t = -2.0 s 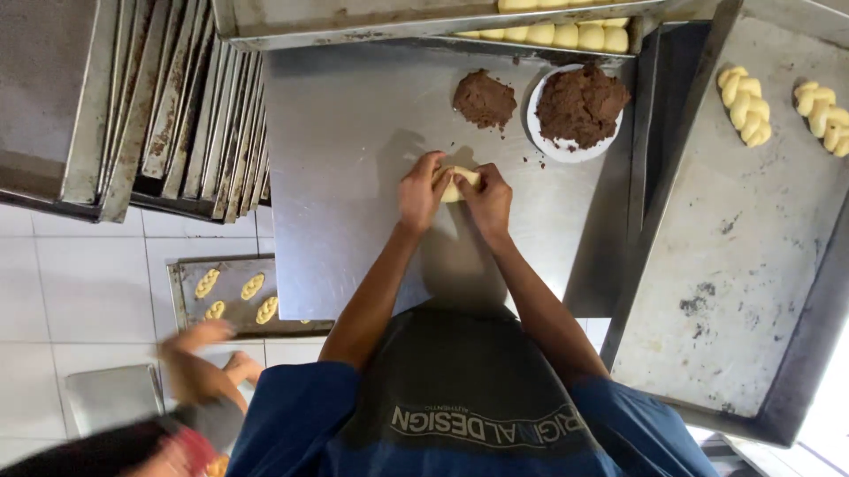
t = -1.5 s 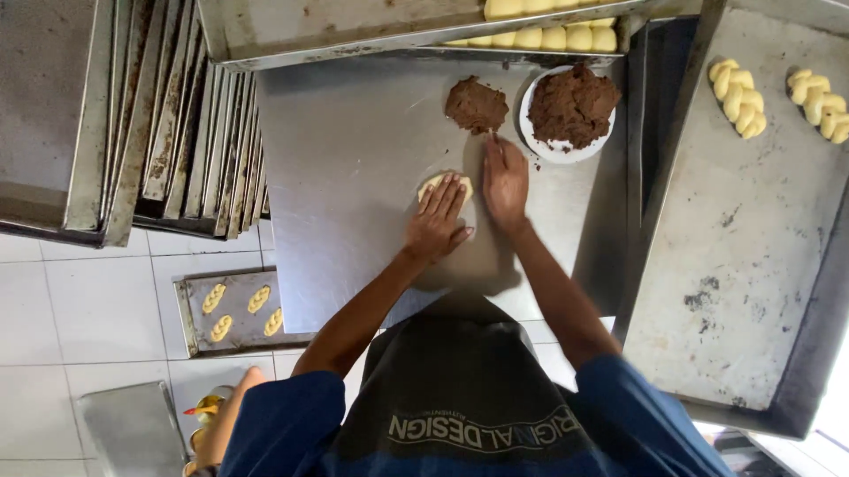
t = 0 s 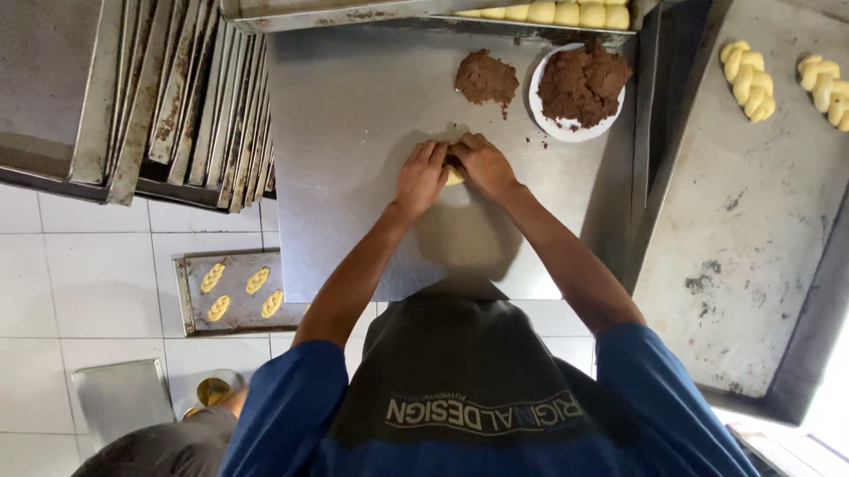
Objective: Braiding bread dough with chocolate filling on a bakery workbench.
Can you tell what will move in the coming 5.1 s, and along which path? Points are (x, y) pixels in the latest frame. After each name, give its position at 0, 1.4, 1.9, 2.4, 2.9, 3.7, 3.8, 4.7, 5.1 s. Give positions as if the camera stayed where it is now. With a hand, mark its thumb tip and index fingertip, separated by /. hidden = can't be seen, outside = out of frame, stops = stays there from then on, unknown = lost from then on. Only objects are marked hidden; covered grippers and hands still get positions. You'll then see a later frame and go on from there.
pale yellow dough piece: (454, 170) (441, 200) (444, 193) (397, 97) (410, 100) stops
pale yellow dough piece: hidden hidden hidden hidden outside outside (366, 79) (459, 164) (457, 167)
left hand: (447, 171)/(445, 143) (439, 239)/(434, 229) (394, 176)/(389, 176) outside outside outside (346, 43)/(342, 66) (443, 162)/(432, 142) (487, 216)/(480, 168)
right hand: (455, 166)/(455, 153) (459, 219)/(455, 200) (456, 209)/(443, 187) (404, 128)/(401, 82) (458, 196)/(454, 175) (457, 183)/(461, 163) (452, 175)/(459, 150) (472, 160)/(498, 131) (493, 120)/(491, 90)

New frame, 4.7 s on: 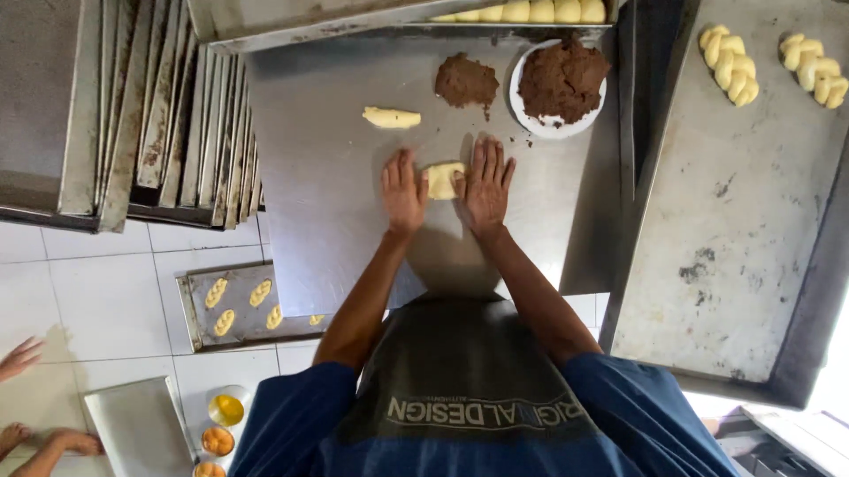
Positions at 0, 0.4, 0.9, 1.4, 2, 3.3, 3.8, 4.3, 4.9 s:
pale yellow dough piece: (444, 180) (442, 183) (444, 185) (436, 192) (445, 189) (447, 206) (444, 217) (393, 141) (387, 144)
left hand: (428, 179)/(416, 160) (476, 229)/(464, 182) (471, 225)/(457, 183) (429, 201)/(413, 170) (435, 189)/(432, 161) (446, 240)/(446, 217) (441, 231)/(441, 198) (379, 151)/(384, 135) (343, 13)/outside
right hand: (456, 176)/(480, 145) (475, 134)/(470, 106) (467, 129)/(466, 121) (439, 177)/(440, 172) (456, 185)/(449, 160) (460, 237)/(450, 217) (455, 230)/(448, 211) (411, 152)/(410, 138) (455, 208)/(458, 179)

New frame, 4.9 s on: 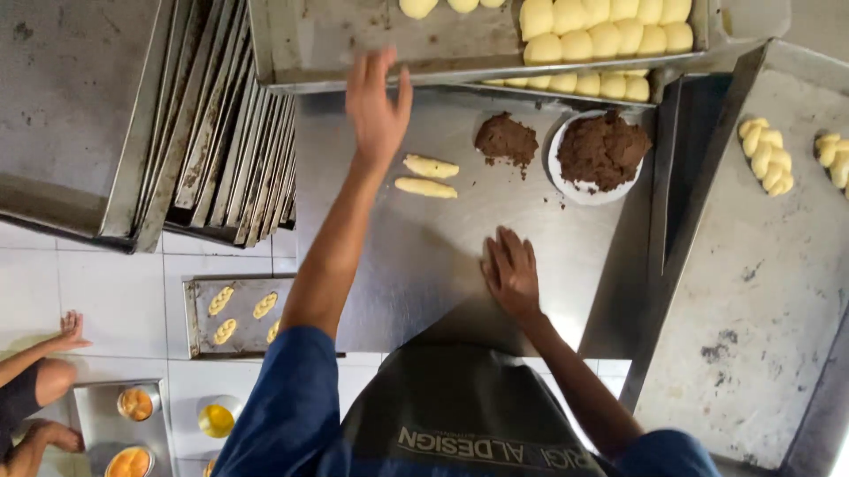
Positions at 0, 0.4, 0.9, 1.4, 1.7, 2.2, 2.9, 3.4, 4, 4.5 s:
pale yellow dough piece: (418, 5) outside outside (378, 101) (464, 262) (482, 236) stops
left hand: (403, 73)/(391, 51) outside/(399, 16) outside (360, 79)/(344, 98) (466, 235)/(450, 235) (472, 222)/(468, 210) (507, 277)/(506, 234) (493, 280)/(488, 241) (462, 255)/(463, 226) (484, 275)/(481, 239)
right hand: (483, 262)/(490, 235) (476, 271)/(487, 239) (474, 270)/(486, 237) (476, 264)/(487, 235) (483, 260)/(470, 239) (485, 225)/(494, 217) (527, 182)/(527, 166) (518, 184)/(516, 176) (477, 236)/(479, 228) (500, 187)/(493, 166)

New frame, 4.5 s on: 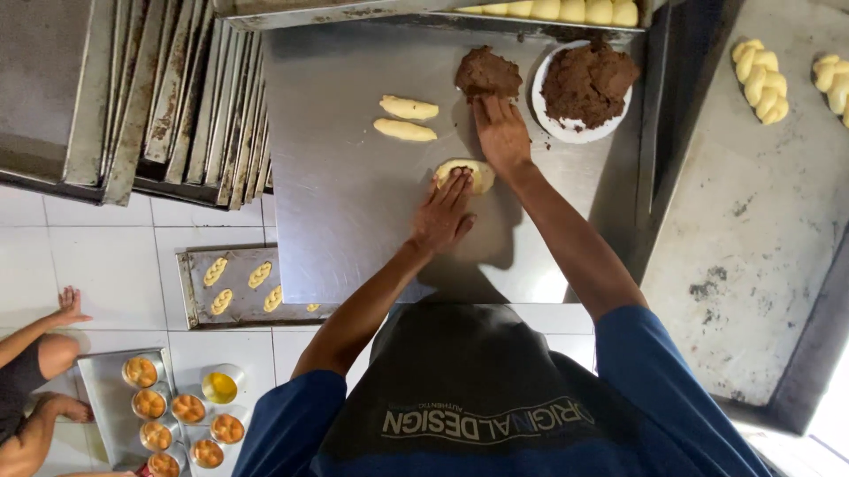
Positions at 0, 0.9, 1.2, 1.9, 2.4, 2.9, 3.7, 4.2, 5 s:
pale yellow dough piece: (463, 175) (462, 166) (467, 164) (467, 179) (468, 174) (468, 185) (461, 207) (477, 158) (486, 238)
left hand: (473, 216)/(469, 177) (468, 200)/(470, 164) (470, 209)/(475, 172) (459, 174)/(461, 149) (462, 211)/(462, 187) (458, 223)/(463, 195) (456, 217)/(460, 188) (461, 170)/(468, 150) (408, 203)/(406, 183)
right hand: (488, 121)/(480, 98) (482, 182)/(480, 169) (482, 197)/(484, 172) (475, 169)/(474, 157) (474, 205)/(471, 186) (480, 217)/(472, 197) (475, 216)/(469, 194) (498, 168)/(495, 147) (451, 275)/(463, 228)

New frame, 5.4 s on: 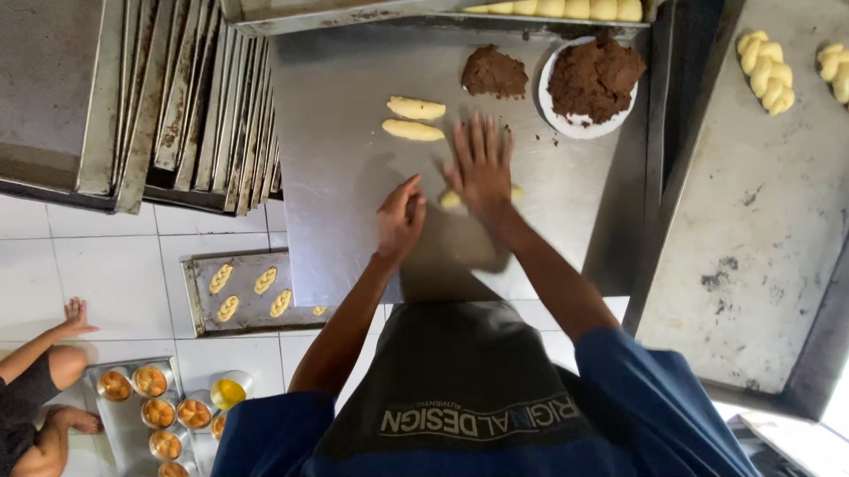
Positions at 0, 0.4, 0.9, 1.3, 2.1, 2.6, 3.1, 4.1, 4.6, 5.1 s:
pale yellow dough piece: (413, 130) (413, 130) (413, 130) (413, 130) (413, 130) (413, 130) (413, 130) (413, 130) (403, 131) (475, 165)
pale yellow dough piece: (480, 196) (473, 188) (467, 197) (465, 206) (452, 209) (462, 206) (468, 234) (373, 150) (372, 152) (361, 150)
left hand: (421, 195)/(416, 175) (456, 201)/(447, 156) (443, 207)/(442, 181) (481, 194)/(460, 153) (449, 214)/(428, 170) (424, 180)/(389, 147) (418, 264)/(394, 228) (313, 167)/(309, 158) (330, 148)/(314, 114) (460, 175)/(461, 160)
right hand: (446, 162)/(458, 122) (493, 202)/(497, 170) (499, 205)/(494, 177) (453, 200)/(460, 162) (467, 200)/(487, 161) (504, 176)/(533, 144) (518, 258)/(550, 229) (453, 142)/(448, 136) (424, 142)/(430, 126) (508, 169)/(500, 154)

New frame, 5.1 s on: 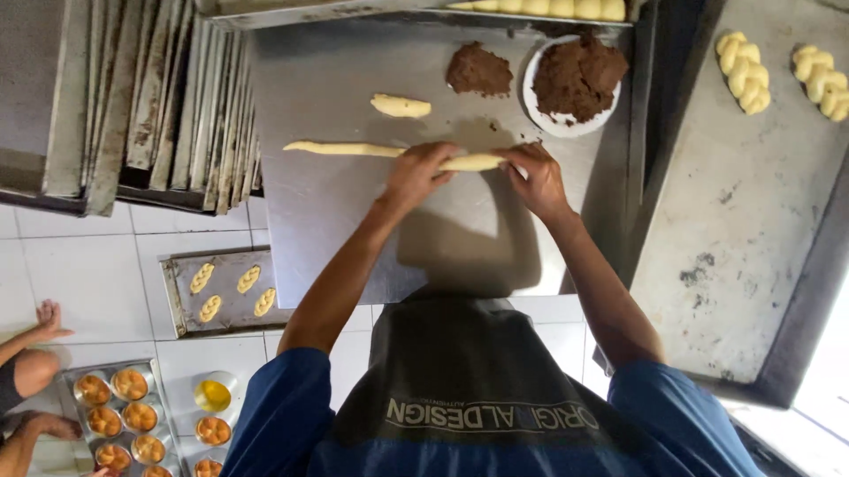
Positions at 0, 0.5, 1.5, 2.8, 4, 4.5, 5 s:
pale yellow dough piece: (470, 163) (477, 181) (471, 184) (468, 214) (461, 221) (478, 230) (451, 226)
left hand: (454, 173)/(454, 157) (450, 199)/(442, 162) (444, 202)/(435, 170) (480, 243)/(472, 199) (438, 227)/(419, 190) (430, 270)/(411, 231) (393, 224)/(393, 217)
right hand: (503, 167)/(494, 152) (467, 134)/(494, 89) (453, 130)/(471, 89) (465, 233)/(469, 192) (495, 202)/(519, 167) (525, 261)/(557, 234) (515, 229)/(513, 215)

